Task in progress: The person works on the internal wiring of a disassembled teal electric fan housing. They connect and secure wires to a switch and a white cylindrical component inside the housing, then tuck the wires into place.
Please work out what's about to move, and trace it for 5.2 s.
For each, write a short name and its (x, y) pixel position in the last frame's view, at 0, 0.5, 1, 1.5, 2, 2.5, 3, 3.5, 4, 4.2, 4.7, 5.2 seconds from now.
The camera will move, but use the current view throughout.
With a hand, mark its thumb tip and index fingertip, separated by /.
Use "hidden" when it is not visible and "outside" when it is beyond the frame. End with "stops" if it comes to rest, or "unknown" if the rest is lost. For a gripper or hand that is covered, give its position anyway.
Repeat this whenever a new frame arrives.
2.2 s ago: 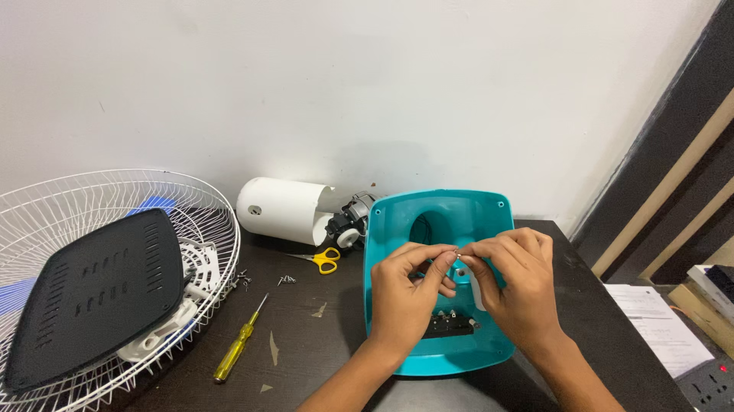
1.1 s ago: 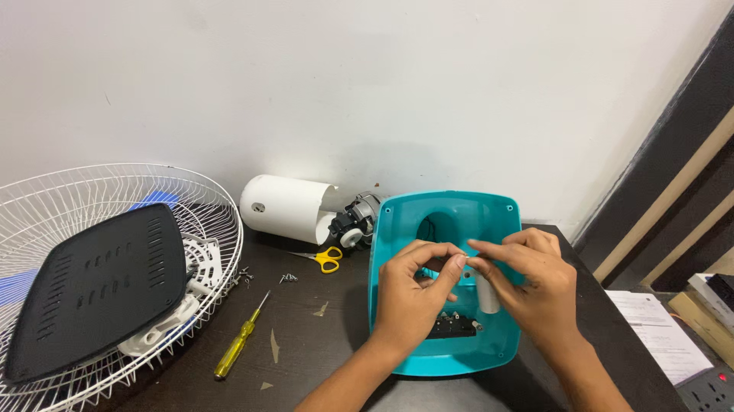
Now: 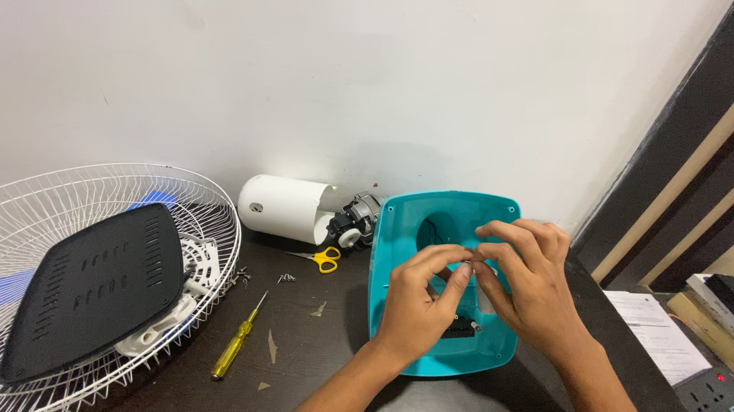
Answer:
right hand: (470, 269)/(477, 257) (473, 268)/(481, 257) (474, 265)/(482, 255) (475, 265)/(485, 256) (497, 271)/(495, 249) (482, 270)/(483, 257) (480, 271)/(491, 255) (473, 265)/(478, 255) (469, 266)/(476, 257) (468, 265)/(474, 255) (487, 265)/(493, 249) (487, 266)/(482, 257)

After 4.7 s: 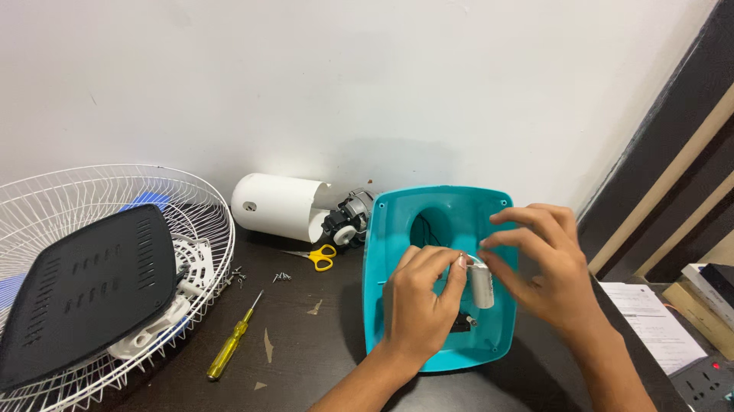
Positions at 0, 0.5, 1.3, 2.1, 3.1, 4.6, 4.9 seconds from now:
left hand: (464, 260)/(466, 260) (464, 269)/(467, 263) (467, 274)/(465, 258) (458, 261)/(463, 243) (466, 264)/(470, 236) (461, 263)/(454, 250) (459, 266)/(457, 259)
right hand: (480, 260)/(486, 244) (480, 262)/(475, 253) (477, 269)/(478, 258) (472, 266)/(474, 261) stops

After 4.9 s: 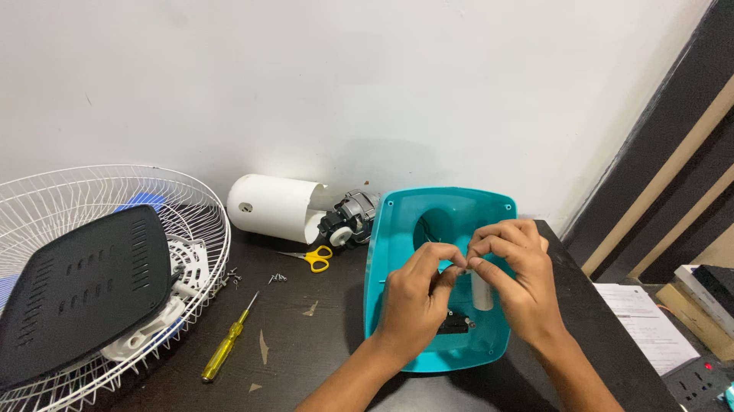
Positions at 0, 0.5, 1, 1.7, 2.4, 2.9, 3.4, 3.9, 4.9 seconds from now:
thin white wires: (466, 264) (454, 257) (461, 259) (460, 257) (457, 258) (458, 258) (465, 244) (465, 241) (452, 248)
left hand: (457, 267)/(455, 260) (456, 261)/(451, 254) (456, 265)/(453, 257) (457, 268)/(450, 258) (455, 265)/(448, 259) (455, 267)/(448, 261) (444, 271)/(438, 243) (435, 256)/(426, 233) (435, 258)/(431, 244)
right hand: (468, 264)/(470, 261) (465, 264)/(469, 254) (467, 266)/(472, 265) (467, 261)/(467, 267) (462, 268)/(468, 257) (465, 262)/(469, 263) (486, 247)/(488, 240) (489, 245)/(493, 238) (479, 260)/(485, 238)

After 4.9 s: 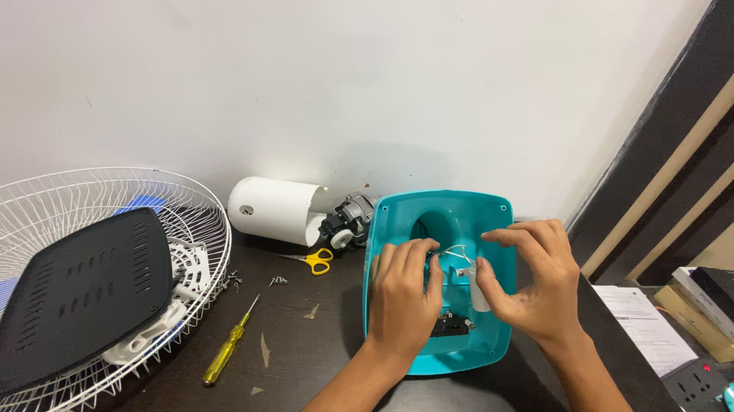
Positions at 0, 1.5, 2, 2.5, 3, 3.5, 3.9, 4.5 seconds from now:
left hand: (437, 261)/(433, 246) (415, 248)/(416, 238) (430, 266)/(429, 245) (444, 262)/(440, 244) (438, 258)/(441, 244) (444, 263)/(447, 252) (435, 267)/(451, 237) (434, 259)/(445, 233)
right hand: (481, 262)/(487, 241) (467, 263)/(460, 257) (476, 256)/(472, 246) (473, 260)/(470, 249) (474, 268)/(466, 255) (471, 270)/(463, 256) (472, 272)/(464, 258) (470, 276)/(458, 265)

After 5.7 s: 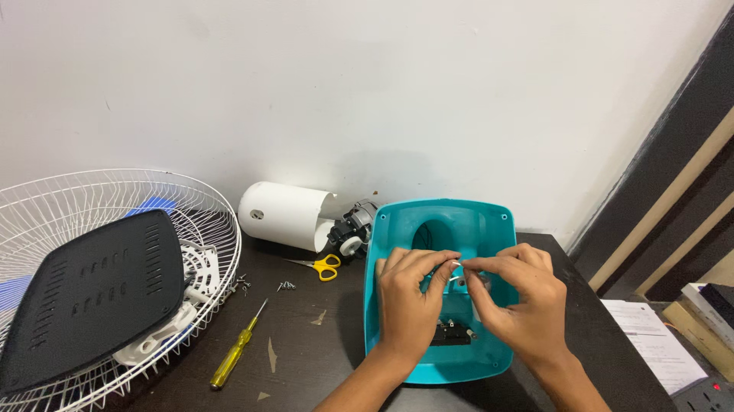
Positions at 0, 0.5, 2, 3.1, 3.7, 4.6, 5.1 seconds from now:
left hand: (458, 263)/(458, 256) (456, 261)/(456, 258) (459, 272)/(455, 260) (462, 274)/(460, 266) (471, 274)/(462, 264) (459, 269)/(458, 260) (461, 279)/(463, 266)

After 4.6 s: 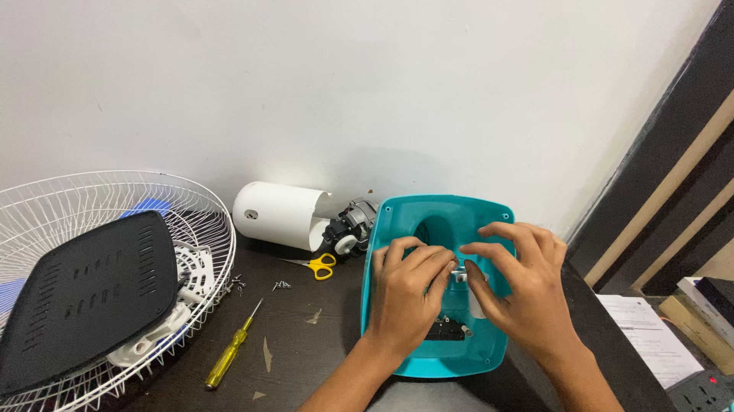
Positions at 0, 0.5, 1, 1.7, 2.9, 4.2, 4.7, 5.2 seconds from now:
thin white wires: (456, 263) (465, 263) (464, 268) (463, 272) (461, 270) (453, 275) (453, 277) (457, 281)
right hand: (467, 272)/(467, 256) (466, 268)/(470, 261) (475, 270)/(476, 251) (473, 269)/(477, 259) (466, 267)/(467, 262) (489, 280)/(456, 257) (471, 277)/(477, 280) (467, 283)/(468, 263)

